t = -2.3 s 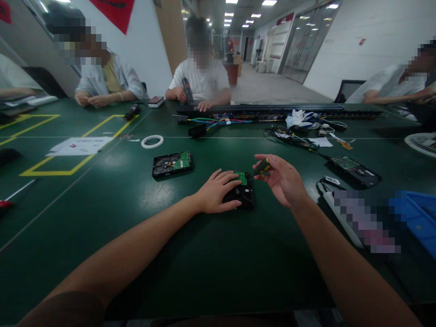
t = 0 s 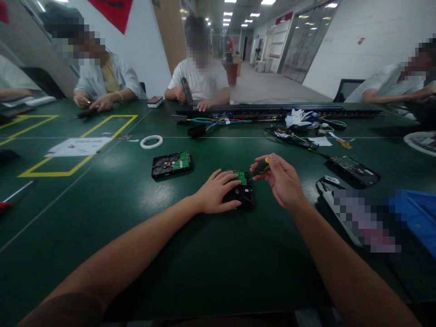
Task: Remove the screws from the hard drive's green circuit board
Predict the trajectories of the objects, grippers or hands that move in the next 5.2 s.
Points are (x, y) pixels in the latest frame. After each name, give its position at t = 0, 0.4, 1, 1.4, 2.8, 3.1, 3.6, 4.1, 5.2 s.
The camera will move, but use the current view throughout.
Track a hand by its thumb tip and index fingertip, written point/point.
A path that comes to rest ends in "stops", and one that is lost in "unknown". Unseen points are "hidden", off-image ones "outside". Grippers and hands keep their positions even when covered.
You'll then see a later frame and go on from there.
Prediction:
black and yellow screwdriver: (260, 168) (274, 162) (269, 169) (267, 168) (264, 169) (258, 166) (254, 164) (258, 163) (259, 162)
right hand: (270, 153)/(258, 161) (294, 146)/(278, 153) (284, 149)/(268, 161) (281, 151)/(266, 161) (276, 151)/(259, 160) (264, 149)/(253, 160) (245, 152)/(254, 158) (258, 150)/(252, 157) (257, 150)/(252, 155)

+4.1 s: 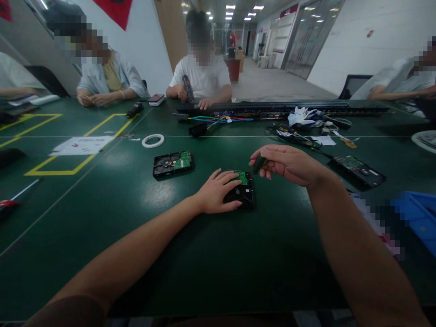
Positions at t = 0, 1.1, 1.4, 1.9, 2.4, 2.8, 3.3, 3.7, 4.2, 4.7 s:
right hand: (258, 152)/(252, 159) (258, 152)/(253, 157) (254, 153)/(259, 156) (256, 156)/(253, 157) (250, 161)/(260, 157) (259, 158)/(251, 156) (254, 160)/(257, 159) (258, 159)/(256, 158) (263, 159)/(253, 157) (261, 160)/(253, 157)

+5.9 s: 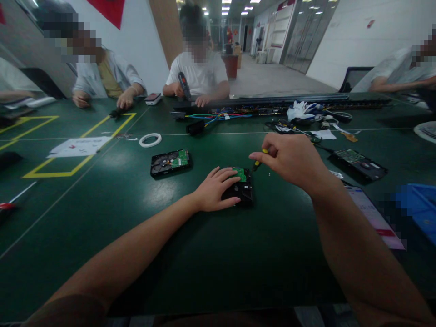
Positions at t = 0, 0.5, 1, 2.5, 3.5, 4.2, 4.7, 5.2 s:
right hand: (252, 154)/(264, 154) (260, 155)/(247, 153) (250, 156)/(257, 155) (257, 154)/(248, 153) (254, 151)/(268, 156) (257, 156)/(260, 154) (263, 160)/(255, 160) (256, 159)/(262, 159)

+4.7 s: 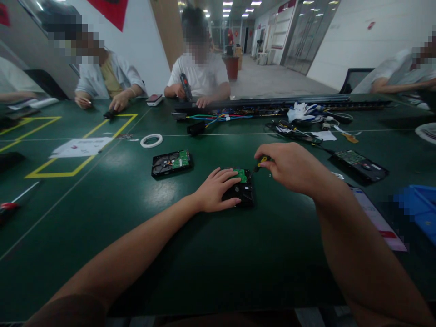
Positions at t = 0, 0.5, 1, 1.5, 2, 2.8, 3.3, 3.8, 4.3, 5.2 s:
right hand: (263, 161)/(255, 160) (257, 159)/(263, 160) (252, 158)/(259, 158) (255, 162)/(255, 161) (250, 166)/(244, 158) (255, 158)/(261, 157) (255, 157)/(260, 156) (254, 158)/(259, 157) (254, 160)/(258, 158) (251, 165)/(253, 157)

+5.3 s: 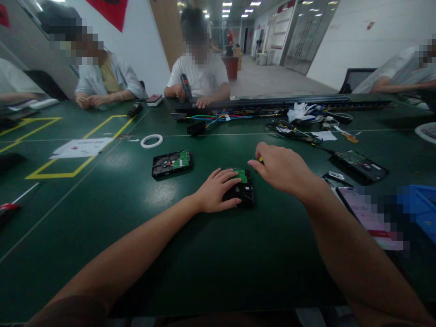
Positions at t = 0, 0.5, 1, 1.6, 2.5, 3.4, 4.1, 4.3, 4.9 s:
right hand: (252, 162)/(257, 158) (252, 163)/(254, 160) (255, 164)/(249, 160) (249, 165)/(252, 157) (254, 167)/(250, 163) (253, 163)/(251, 164) (253, 164)/(250, 160) (258, 169)/(248, 166) (257, 166)/(253, 167)

